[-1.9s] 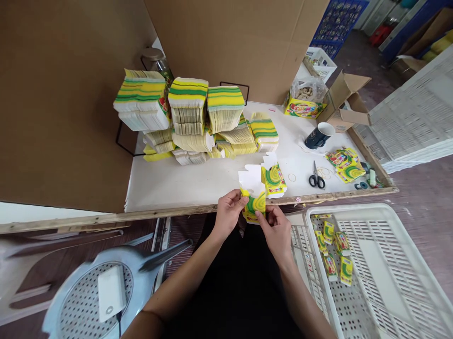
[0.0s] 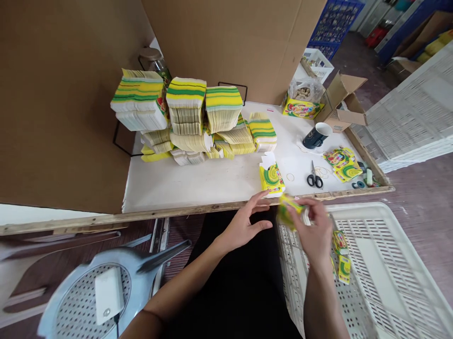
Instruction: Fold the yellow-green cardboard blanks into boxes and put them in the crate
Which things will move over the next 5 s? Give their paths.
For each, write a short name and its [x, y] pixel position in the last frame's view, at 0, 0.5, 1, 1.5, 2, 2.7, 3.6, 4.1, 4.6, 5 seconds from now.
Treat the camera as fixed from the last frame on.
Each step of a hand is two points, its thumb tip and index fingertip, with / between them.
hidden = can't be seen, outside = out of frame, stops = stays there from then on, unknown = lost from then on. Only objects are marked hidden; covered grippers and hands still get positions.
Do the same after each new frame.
yellow-green cardboard box: [289, 212] [312, 215] [339, 218] stops
yellow-green cardboard box: [271, 176] [270, 176] [257, 197] [256, 198] [258, 204] [262, 224] [316, 210] hidden hidden hidden
yellow-green cardboard box: hidden hidden [272, 176] [272, 176] [272, 176] [272, 176] [272, 176] [270, 175] [254, 198] [253, 197]
left hand: [271, 223]/[268, 192] [260, 213]/[259, 199] [252, 204]/[262, 192] [252, 200]/[259, 194] [256, 209]/[249, 190] [261, 220]/[260, 202] [267, 219]/[261, 188] [253, 210]/[252, 198] [249, 207]/[262, 198] [249, 197]/[255, 197]
right hand: [294, 207]/[299, 204] [273, 181]/[280, 179] [267, 205]/[268, 200] [261, 208]/[261, 207] [267, 207]/[271, 192] [284, 206]/[283, 196] [306, 207]/[311, 200] [274, 181]/[281, 181] [263, 207]/[265, 204] [258, 209]/[259, 212]

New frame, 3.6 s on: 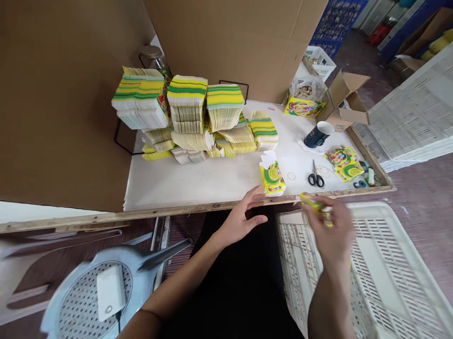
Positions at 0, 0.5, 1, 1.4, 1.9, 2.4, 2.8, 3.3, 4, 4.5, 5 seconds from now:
yellow-green cardboard box: [272, 175] [271, 174] [255, 197] [254, 196] [258, 205] [260, 226] [258, 217] [262, 220] hidden hidden hidden
yellow-green cardboard box: hidden hidden [273, 175] [273, 175] [273, 175] [273, 175] [273, 175] [273, 175] [271, 176] [262, 188] [256, 194]
left hand: [268, 218]/[262, 187] [254, 209]/[253, 197] [250, 206]/[263, 197] [250, 196]/[256, 196] [257, 213]/[253, 191] [259, 224]/[259, 197] [259, 216]/[259, 198] [263, 219]/[262, 200] [261, 215]/[260, 198] [253, 199]/[257, 187] [254, 200]/[259, 195]
right hand: [307, 206]/[312, 200] [275, 181]/[282, 180] [264, 206]/[266, 203] [259, 208]/[260, 211] [267, 208]/[268, 193] [271, 206]/[272, 207] [264, 214]/[267, 199] [266, 206]/[267, 198] [276, 183]/[283, 180] [274, 199]/[275, 195] [260, 208]/[260, 206]

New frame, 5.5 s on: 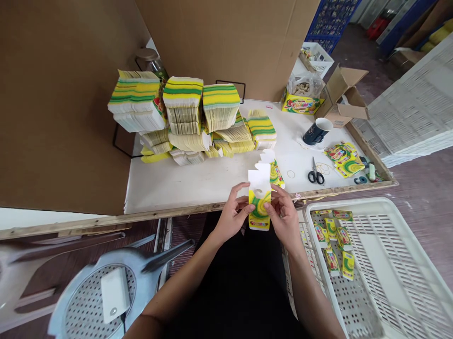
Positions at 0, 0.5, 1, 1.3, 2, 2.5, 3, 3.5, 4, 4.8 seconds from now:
yellow-green cardboard box: [260, 202] [264, 215] [263, 216] [267, 219] hidden hidden hidden hidden hidden hidden
yellow-green cardboard box: [275, 172] [275, 172] [275, 172] [275, 172] [271, 173] [257, 193] [256, 195] [251, 202] [272, 222] [260, 226]
left hand: [255, 206]/[248, 186] [262, 216]/[260, 195] [261, 214]/[262, 195] [268, 217]/[265, 199] [258, 209]/[253, 191] [251, 198]/[258, 186] [254, 198]/[259, 192] [250, 197]/[252, 196] [264, 222]/[261, 197] [258, 222]/[259, 202]
right hand: [266, 203]/[270, 188] [275, 202]/[273, 192] [265, 208]/[270, 198] [272, 205]/[270, 197] [272, 181]/[280, 178] [267, 204]/[269, 200] [260, 206]/[260, 206] [258, 213]/[259, 217] [277, 218]/[282, 200] [287, 214]/[269, 204]

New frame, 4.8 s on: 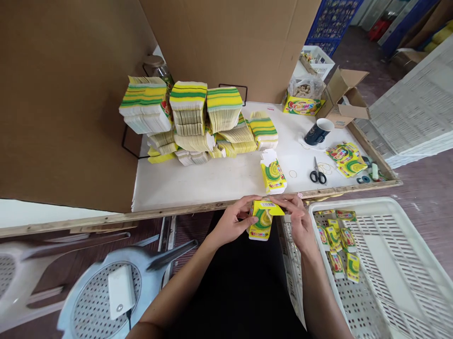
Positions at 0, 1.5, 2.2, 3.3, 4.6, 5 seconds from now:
yellow-green cardboard box: [273, 173] [273, 170] [249, 194] [261, 210] [261, 219] [260, 216]
left hand: [260, 219]/[261, 200] [251, 203]/[248, 191] [247, 198]/[259, 192] [260, 213]/[253, 188] [261, 215]/[262, 196] [262, 213]/[262, 195]
right hand: [289, 210]/[271, 201] [280, 180]/[286, 179] [259, 203]/[260, 199] [271, 202]/[268, 199] [267, 208]/[269, 199] [264, 209]/[270, 198]

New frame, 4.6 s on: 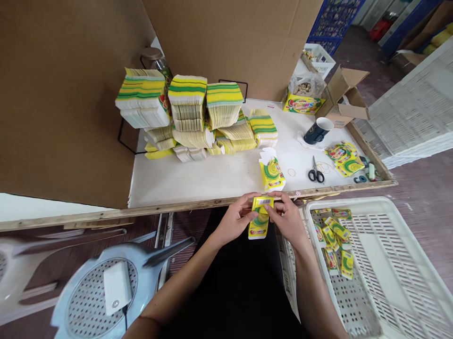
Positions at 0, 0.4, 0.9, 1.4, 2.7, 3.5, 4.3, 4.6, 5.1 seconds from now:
yellow-green cardboard box: [260, 217] [259, 214] [278, 213] hidden hidden hidden hidden hidden hidden
yellow-green cardboard box: [272, 171] [272, 171] [272, 171] [271, 170] [247, 193] [259, 210] [258, 214] [263, 217] hidden
left hand: [260, 213]/[261, 194] [261, 210]/[261, 193] [271, 212]/[269, 189] [258, 207]/[256, 191] [245, 198]/[255, 191] [257, 211]/[255, 195] [259, 211]/[258, 193] [267, 213]/[262, 197] [271, 212]/[268, 190]
right hand: [266, 205]/[268, 197] [263, 206]/[269, 196] [291, 204]/[293, 200] [272, 178]/[282, 175] [258, 204]/[259, 199] [269, 200]/[267, 198] [261, 206]/[265, 196] [268, 199]/[267, 196] [288, 183]/[295, 179]

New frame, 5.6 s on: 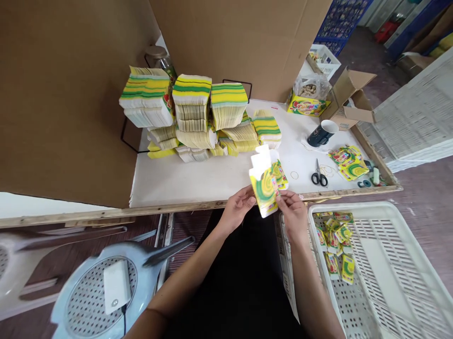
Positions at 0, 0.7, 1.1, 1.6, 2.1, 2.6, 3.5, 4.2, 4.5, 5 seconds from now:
yellow-green cardboard box: [264, 186] [253, 199] [256, 195] [253, 205] [252, 200] [261, 208] [261, 215] [271, 220] [371, 241] hidden
left hand: [256, 198]/[259, 186] [251, 208]/[261, 198] [251, 200]/[258, 196] [245, 204]/[260, 203] [249, 196]/[256, 195] [257, 211]/[255, 189] [259, 216]/[260, 194] [271, 216]/[268, 195] [267, 210]/[265, 192] [254, 204]/[252, 194]
right hand: [278, 196]/[280, 192] [263, 207]/[264, 203] [260, 208]/[260, 212] [258, 212]/[262, 207] [258, 209]/[258, 209] [270, 206]/[271, 193] [265, 211]/[267, 198] [282, 207]/[279, 200] [314, 200]/[324, 194] [280, 187]/[285, 184]

